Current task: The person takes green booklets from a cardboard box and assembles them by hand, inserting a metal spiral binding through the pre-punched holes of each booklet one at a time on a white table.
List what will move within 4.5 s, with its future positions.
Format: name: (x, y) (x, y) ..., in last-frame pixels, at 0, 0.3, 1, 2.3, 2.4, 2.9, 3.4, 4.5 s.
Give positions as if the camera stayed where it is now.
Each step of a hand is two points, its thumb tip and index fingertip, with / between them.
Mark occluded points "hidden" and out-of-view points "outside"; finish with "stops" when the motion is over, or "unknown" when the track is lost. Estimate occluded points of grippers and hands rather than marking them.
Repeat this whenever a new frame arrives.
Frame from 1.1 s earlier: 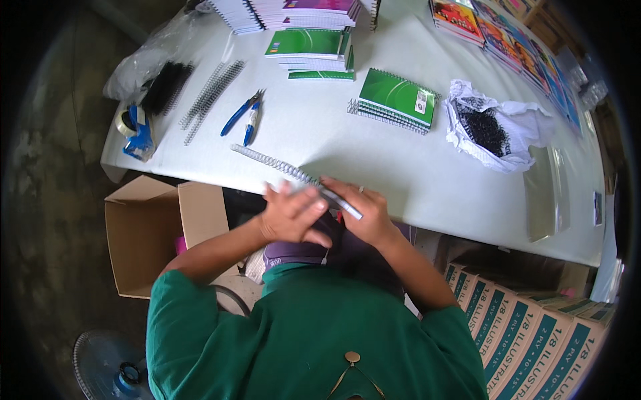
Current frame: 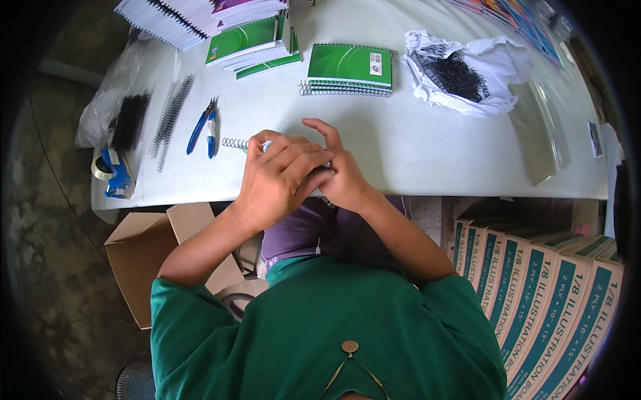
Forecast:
green booklet: (298, 163) (296, 167) (349, 58) (359, 63) (361, 65) (354, 63) stops
metal spiral coil: (268, 148) (273, 158) (348, 75) (359, 82) (360, 83) (351, 83) stops
green booklet: (242, 39) (242, 39) (242, 39) (242, 39) (242, 39) (242, 39) (240, 39) (311, 143)
left hand: (321, 176)/(327, 155) (313, 163)/(319, 141) (325, 83)/(309, 70) (336, 104)/(340, 38) (335, 105)/(341, 42) (321, 113)/(298, 48) (257, 48)/(253, 27) (280, 141)/(270, 120)
right hand: (302, 169)/(309, 121) (305, 164)/(311, 122) (378, 89)/(389, 71) (370, 103)/(402, 66) (370, 103)/(402, 66) (370, 99)/(399, 65) (387, 84)/(423, 54) (320, 131)/(319, 111)

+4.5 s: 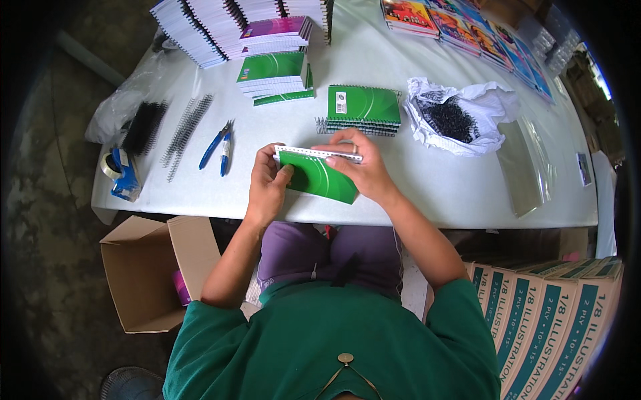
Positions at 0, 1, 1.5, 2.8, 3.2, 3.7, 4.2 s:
green booklet: (317, 174) (321, 165) (320, 161) (312, 214) (303, 205) (306, 209) (303, 202)
metal spiral coil: hidden (183, 119) (252, 152) (255, 188) (249, 183) (270, 183) (276, 183)
left hand: (291, 168)/(284, 148) (196, 114)/(192, 106) (270, 147)/(268, 158) (307, 248)/(276, 197) (307, 219)/(259, 162) (310, 251)/(286, 192) (322, 256)/(306, 197)
right hand: (329, 163)/(330, 145) (332, 172)/(320, 156) (331, 166)/(321, 150) (317, 209)/(304, 192) (310, 208)/(303, 189) (307, 212)/(306, 174) (297, 213)/(306, 163)

